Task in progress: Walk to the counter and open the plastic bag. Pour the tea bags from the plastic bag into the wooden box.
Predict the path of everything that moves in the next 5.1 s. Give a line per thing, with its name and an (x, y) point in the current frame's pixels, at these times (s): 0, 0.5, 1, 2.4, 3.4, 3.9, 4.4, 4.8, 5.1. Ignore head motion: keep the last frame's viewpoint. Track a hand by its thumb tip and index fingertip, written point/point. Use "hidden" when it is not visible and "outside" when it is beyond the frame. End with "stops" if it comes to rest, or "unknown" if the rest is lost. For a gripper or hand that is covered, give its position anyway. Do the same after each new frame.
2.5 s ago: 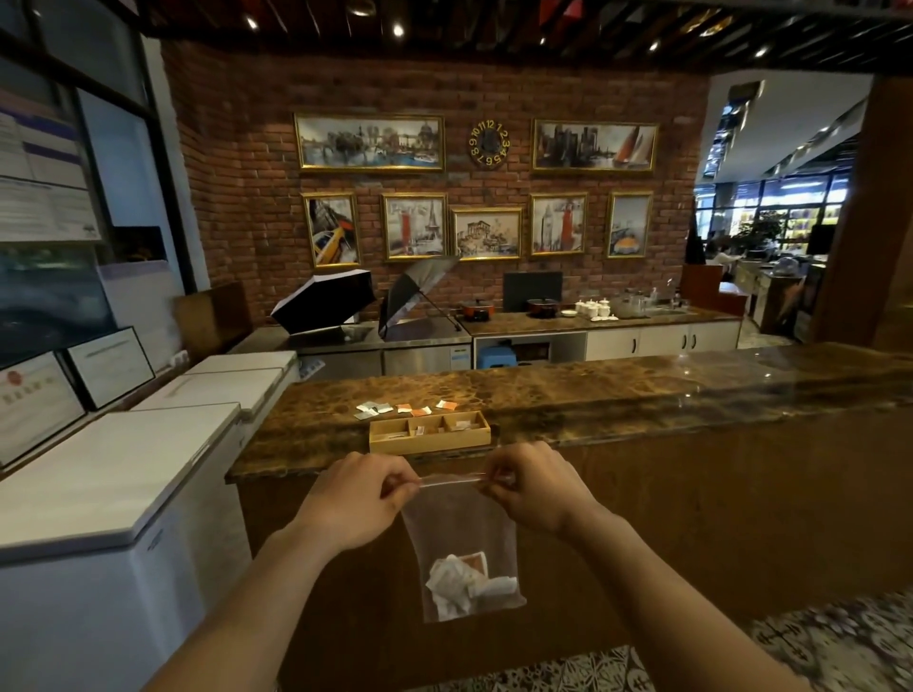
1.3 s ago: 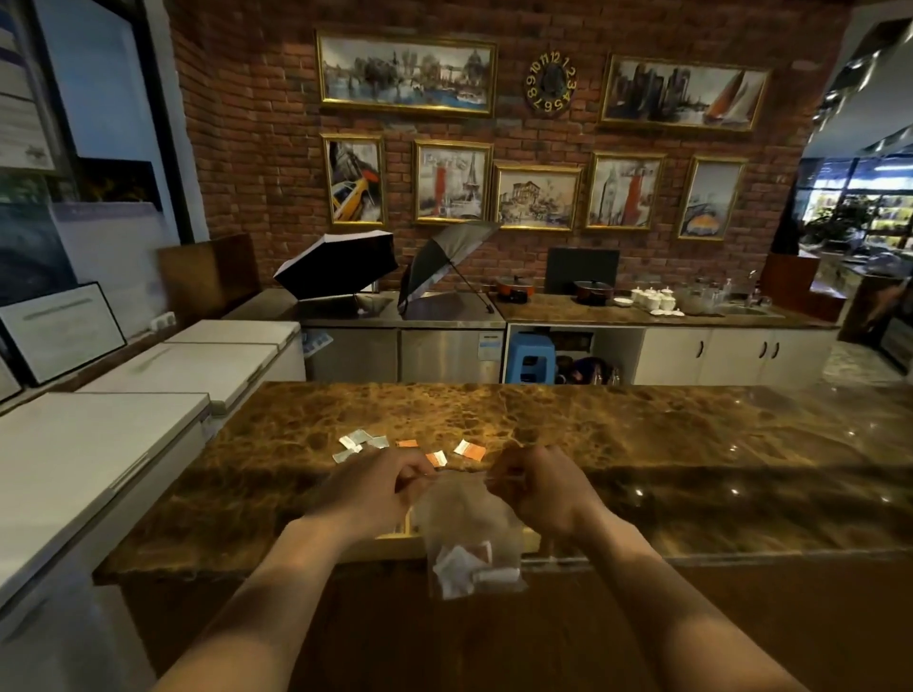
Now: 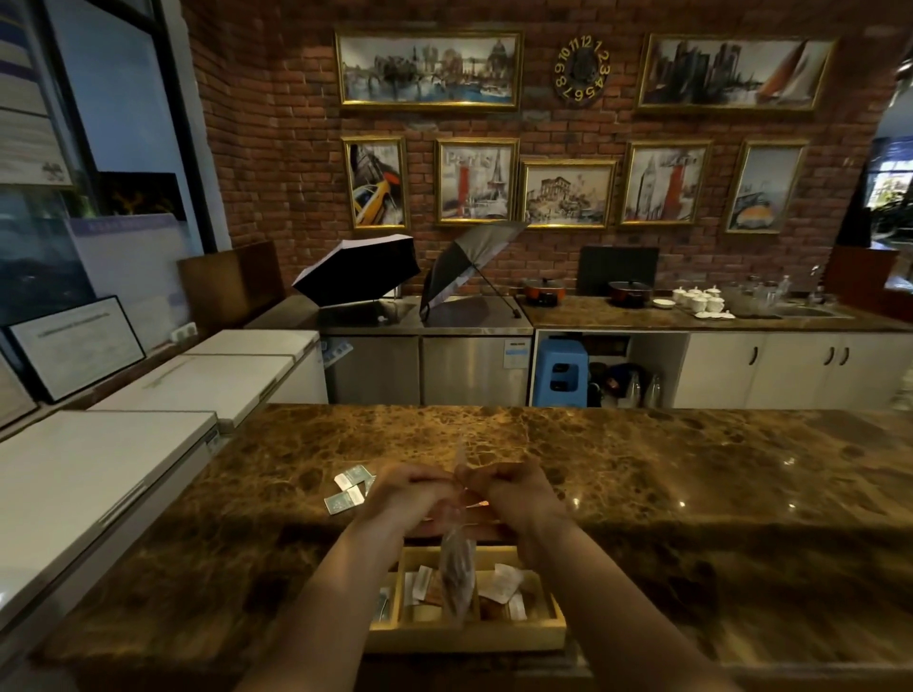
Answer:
clear plastic zip bag: (458, 545) (457, 558) (434, 555) (461, 450) (455, 528) (462, 509) (495, 501) (520, 516) (522, 506)
bunch of orange and white tea bags: (458, 574) (458, 591) (429, 581) (479, 497) (467, 530) (443, 579) (443, 586) stops
left hand: (458, 490)/(461, 482) (468, 522)/(466, 508) (458, 507)/(450, 509) (424, 406)/(427, 404) (463, 471)/(452, 441) (450, 490)/(447, 453) (459, 501)/(467, 478) (488, 517)/(500, 497) (498, 509)/(507, 479)
right hand: (458, 471)/(457, 483) (461, 498)/(461, 499) (470, 494)/(458, 509) (500, 508)/(464, 525) (508, 505)/(505, 479) (499, 490)/(487, 467) (535, 473)/(524, 453) (553, 492)/(540, 478) (554, 478)/(540, 467)

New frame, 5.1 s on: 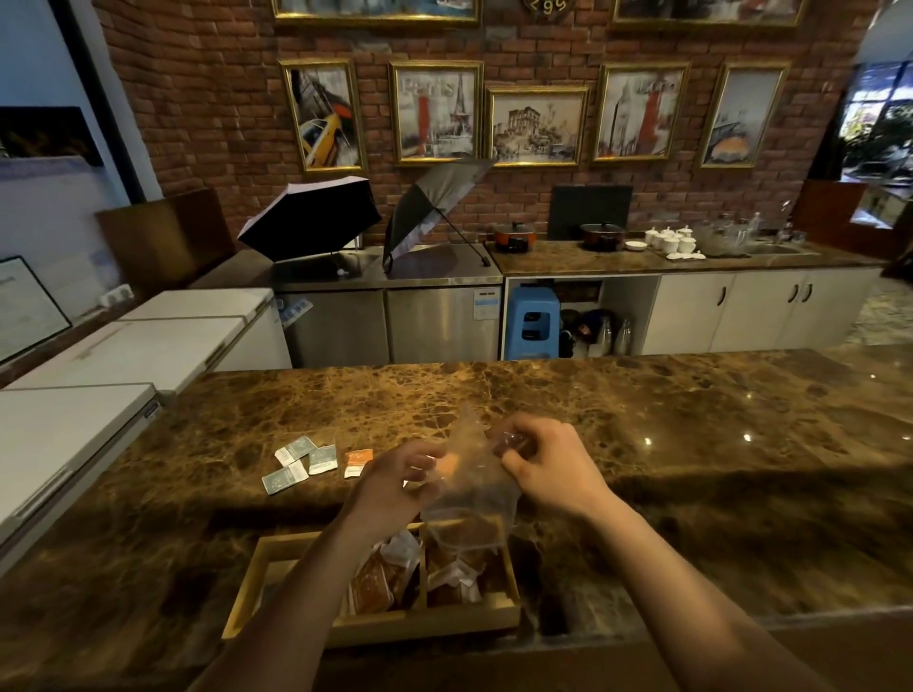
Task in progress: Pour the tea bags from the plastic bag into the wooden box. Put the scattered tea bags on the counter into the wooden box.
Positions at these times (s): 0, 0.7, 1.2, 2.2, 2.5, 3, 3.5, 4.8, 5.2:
clear plastic zip bag: (469, 482) (498, 456) (559, 486) (650, 545) stops
left hand: (442, 488)/(451, 454) (444, 474)/(447, 437) (495, 457)/(481, 438) (528, 484)/(524, 466) (430, 499)/(425, 474) (393, 557)/(413, 524) (393, 543)/(401, 530) (376, 590)/(381, 579) (378, 593)/(390, 547)
right hand: (504, 451)/(487, 440) (571, 410)/(565, 398) (639, 469)/(648, 460) (744, 528)/(746, 521) (642, 513)/(643, 498) (462, 541)/(458, 533) (459, 537)/(452, 526) (437, 523)/(431, 516) (438, 502)/(429, 496)

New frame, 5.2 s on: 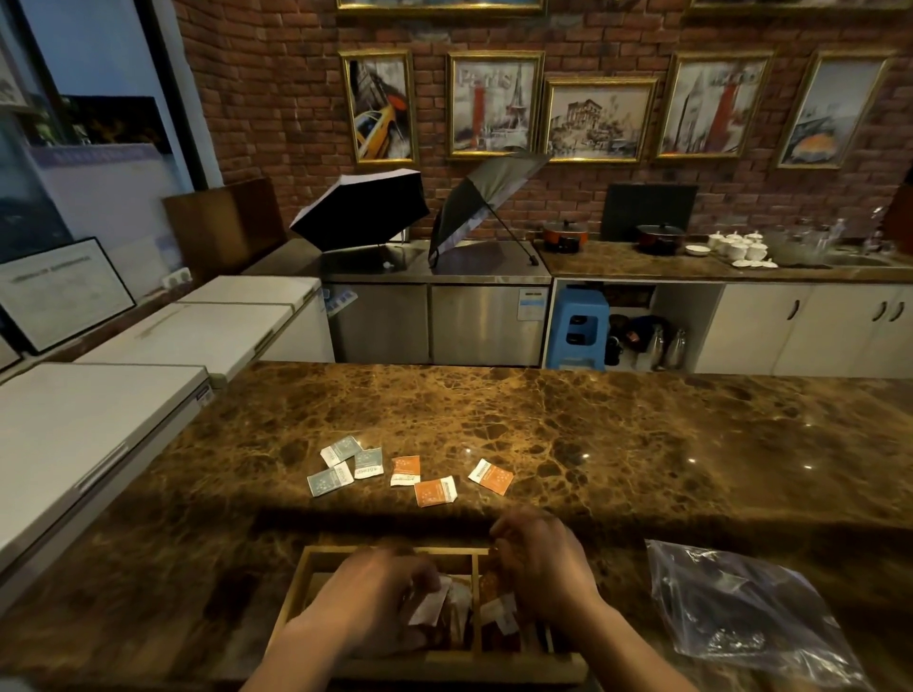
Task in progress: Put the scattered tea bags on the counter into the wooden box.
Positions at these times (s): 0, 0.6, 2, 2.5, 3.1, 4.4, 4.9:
orange tea bag: (491, 477) (491, 477) (519, 499) hidden hidden hidden hidden
orange tea bag: (407, 469) (407, 469) (394, 508) (447, 603) (447, 599) hidden hidden
orange tea bag: (435, 491) (435, 491) (435, 491) (435, 491) (435, 491) (420, 498) (404, 554)
gray-green tea bag: (330, 479) (330, 479) (330, 479) (330, 479) (330, 479) (317, 495) (354, 553)
left hand: (430, 629)/(444, 577) (436, 589)/(441, 545) (388, 507)/(398, 495) (446, 599)/(451, 575) (448, 600)/(459, 588) (310, 509)/(305, 506) (340, 572)/(347, 559)
right hand: (498, 532)/(488, 522) (496, 504)/(488, 499) (517, 501)/(506, 492) (511, 559)/(506, 551) (496, 577)/(489, 569) (422, 501)/(421, 494) (411, 554)/(399, 546)

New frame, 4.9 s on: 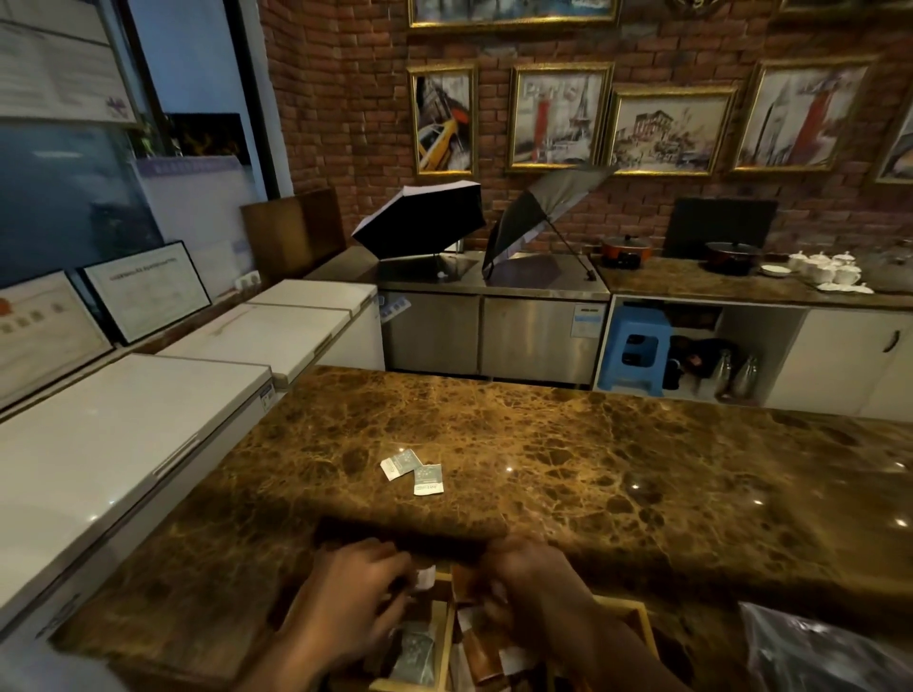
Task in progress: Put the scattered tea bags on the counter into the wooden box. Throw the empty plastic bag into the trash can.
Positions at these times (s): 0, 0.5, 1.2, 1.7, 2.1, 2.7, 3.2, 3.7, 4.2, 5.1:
clear plastic zip bag: (830, 653) (830, 653) (830, 653) (830, 653) (830, 653) (830, 653) (830, 653) (830, 653) (830, 653) (803, 684)
gray-green tea bag: (421, 579) (414, 636) hidden hidden hidden hidden hidden hidden hidden hidden
gray-green tea bag: (401, 464) (401, 464) (406, 457) (383, 500) (378, 508) (410, 639) (407, 644) hidden hidden hidden
gray-green tea bag: (428, 479) (428, 479) (421, 475) (439, 526) (488, 520) (456, 557) hidden hidden hidden hidden
left hand: (406, 598)/(413, 584) (408, 569)/(409, 578) (385, 532)/(393, 484) (373, 499)/(379, 486) (384, 518)/(373, 499) (430, 658)/(422, 615) (394, 617)/(409, 596) (431, 644)/(441, 621) (544, 662)/(546, 640) outside/(829, 619)
right hand: (480, 587)/(467, 577) (479, 551)/(475, 542) (415, 493)/(413, 463) (437, 516)/(433, 517) (485, 523)/(477, 513) (457, 568)/(449, 551) (481, 576)/(465, 555) (479, 637)/(465, 613) (618, 602)/(601, 577) outside

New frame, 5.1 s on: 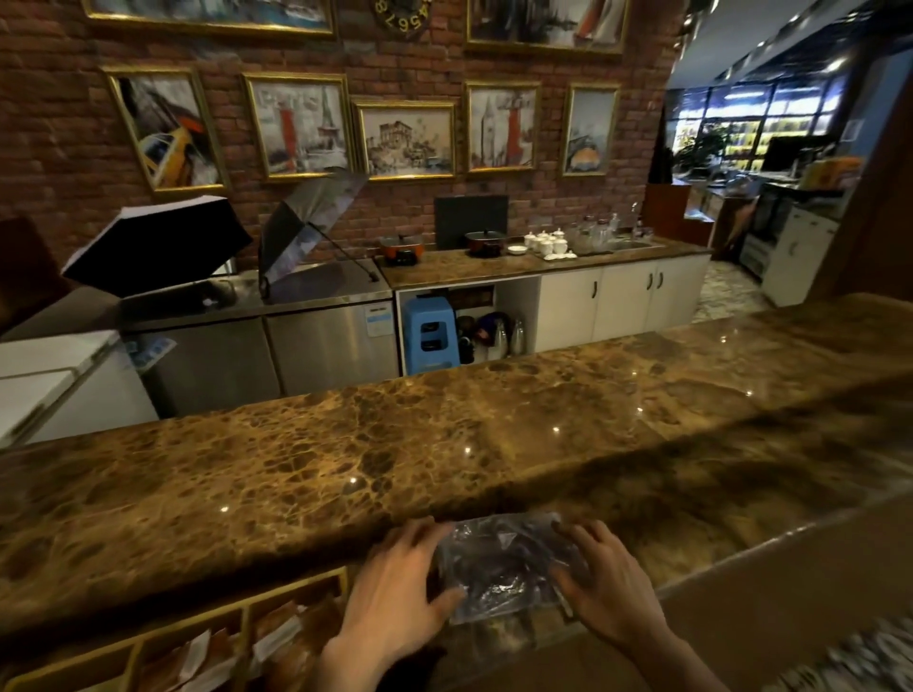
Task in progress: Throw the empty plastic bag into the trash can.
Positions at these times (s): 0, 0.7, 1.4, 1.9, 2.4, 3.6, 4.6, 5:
clear plastic zip bag: (502, 566) (487, 573) (465, 384) (436, 320) (300, 344) hidden hidden hidden
left hand: (469, 584)/(454, 515) (468, 594)/(472, 535) (411, 404)/(422, 348) (344, 337)/(350, 279) (126, 398)/(122, 325) unknown
right hand: (546, 570)/(553, 528) (558, 564)/(541, 560) (536, 384)/(512, 365) (491, 314)/(474, 285) (314, 358)/(285, 326) unknown

